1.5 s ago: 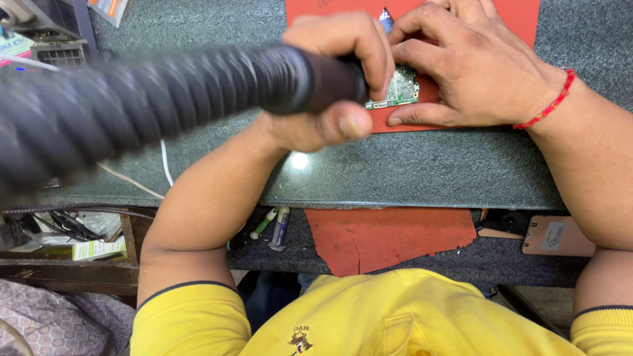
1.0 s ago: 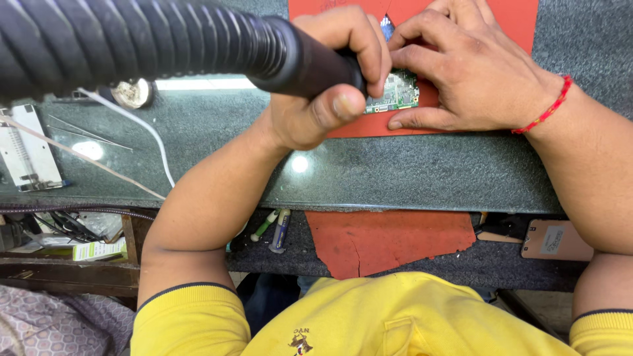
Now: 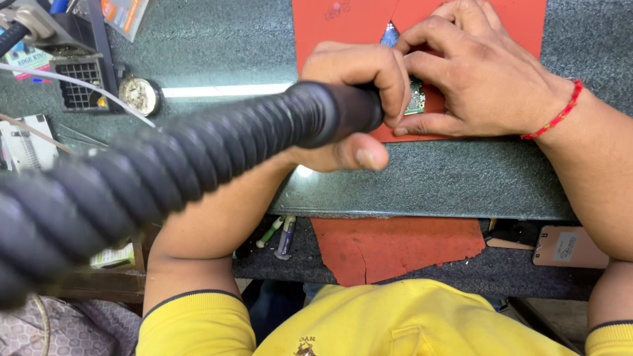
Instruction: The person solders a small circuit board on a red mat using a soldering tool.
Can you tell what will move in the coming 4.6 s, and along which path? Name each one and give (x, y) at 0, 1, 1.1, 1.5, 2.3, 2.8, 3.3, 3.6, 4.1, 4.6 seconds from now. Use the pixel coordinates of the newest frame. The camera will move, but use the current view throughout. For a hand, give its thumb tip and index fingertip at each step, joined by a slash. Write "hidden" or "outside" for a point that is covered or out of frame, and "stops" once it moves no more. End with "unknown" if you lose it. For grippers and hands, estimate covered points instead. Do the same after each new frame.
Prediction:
black hot air gun with ribbed hose: (340, 111) (335, 102) (329, 92) (329, 90) (332, 89) (338, 111) (336, 86) (337, 91) (342, 115) (335, 82)
left hand: (378, 176)/(379, 115) (373, 165)/(367, 118) (364, 149)/(367, 106) (378, 138)/(376, 93) (372, 137)/(368, 99) (370, 170)/(368, 121) (372, 146)/(368, 106) (367, 153)/(369, 101) (373, 173)/(374, 117) (372, 138)/(373, 102)

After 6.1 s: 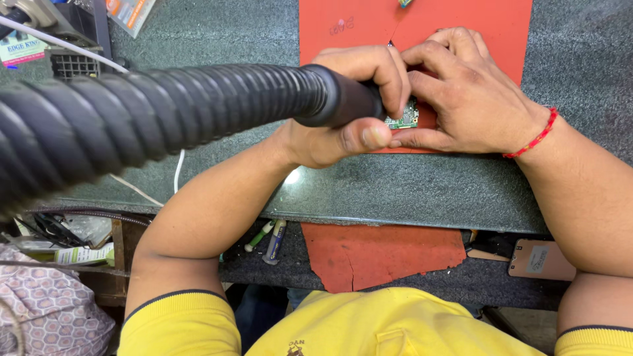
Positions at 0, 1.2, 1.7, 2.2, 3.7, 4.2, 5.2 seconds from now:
black hot air gun with ribbed hose: (340, 98) (344, 99) (342, 104) (342, 132) (337, 131) (334, 91) (343, 90)
left hand: (387, 145)/(385, 113) (385, 149)/(379, 116) (376, 156)/(375, 117) (367, 199)/(382, 137) (361, 192)/(385, 137) (378, 141)/(388, 102) (391, 139)/(373, 110)

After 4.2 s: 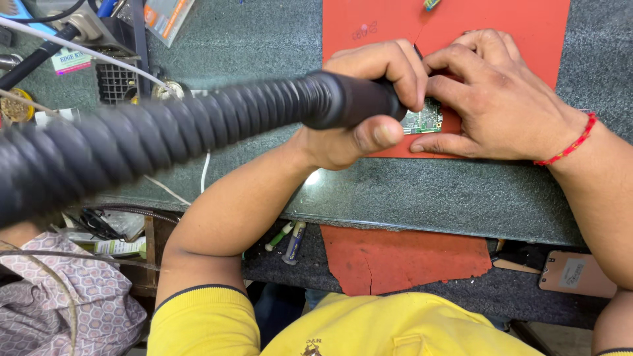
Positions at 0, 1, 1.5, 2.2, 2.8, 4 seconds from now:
black hot air gun with ribbed hose: (353, 101) (363, 99) (355, 125) (344, 129) (352, 127) (343, 126)
left hand: (395, 152)/(408, 110) (410, 148)/(393, 117) (376, 173)/(389, 135) (368, 189)/(389, 136) (374, 183)/(385, 135) (374, 171)/(388, 130)
right hand: (418, 154)/(425, 96) (419, 145)/(423, 98) (419, 148)/(418, 89) (409, 138)/(414, 90) (410, 144)/(415, 88) (413, 147)/(420, 94)

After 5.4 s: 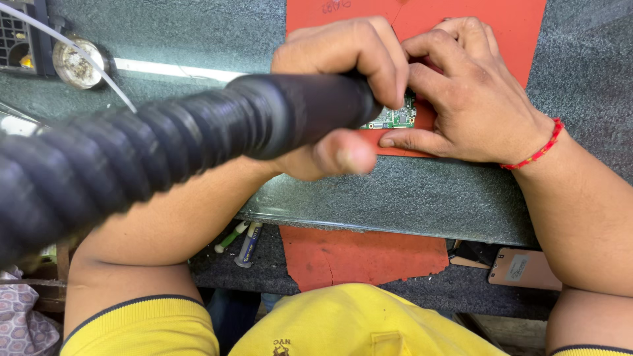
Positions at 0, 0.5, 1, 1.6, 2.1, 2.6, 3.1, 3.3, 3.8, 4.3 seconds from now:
black hot air gun with ribbed hose: (309, 109) (319, 149) (320, 89) (319, 81) (317, 102) (324, 127) (326, 62) (317, 66) (324, 120) (339, 74)
left hand: (349, 160)/(374, 96) (360, 232)/(375, 147) (353, 163)/(370, 108) (353, 156)/(369, 110) (350, 190)/(370, 127) (355, 200)/(373, 132) (372, 109)/(375, 94) (370, 130)/(370, 100) (375, 197)/(370, 126) (382, 121)/(377, 97)
right hand: (384, 149)/(397, 86) (390, 141)/(393, 85) (386, 147)/(399, 85) (385, 145)/(396, 83) (385, 146)/(398, 84) (388, 139)/(393, 76) (390, 142)/(401, 85) (387, 141)/(396, 80) (389, 145)/(400, 82) (395, 140)/(403, 85)

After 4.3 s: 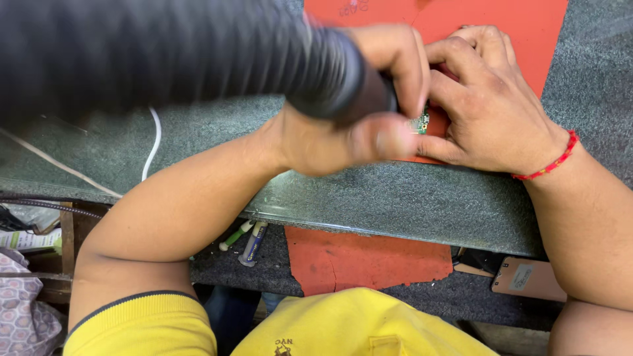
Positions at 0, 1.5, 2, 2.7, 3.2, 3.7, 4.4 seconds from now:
black hot air gun with ribbed hose: (354, 81) (301, 162) (324, 147) (333, 133) (315, 123) (332, 111) (314, 142)
left hand: (400, 131)/(390, 104) (347, 203)/(378, 130) (372, 205)/(392, 139) (382, 201)/(402, 127) (357, 219)/(405, 129) (381, 161)/(399, 94) (367, 200)/(397, 125)

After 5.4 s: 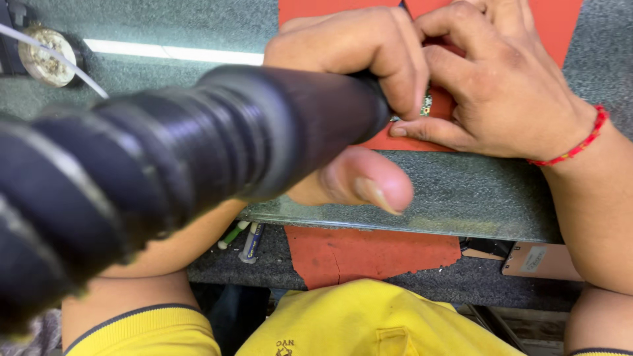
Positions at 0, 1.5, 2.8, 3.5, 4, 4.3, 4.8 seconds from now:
black hot air gun with ribbed hose: (309, 121) (323, 87) (315, 150) (323, 124) (321, 98) (316, 110) (324, 104)
left hand: (360, 217)/(392, 116) (397, 167)/(386, 96) (358, 249)/(392, 133) (375, 220)/(384, 121) (381, 169)/(387, 98) (357, 206)/(389, 127) (389, 177)/(395, 90)

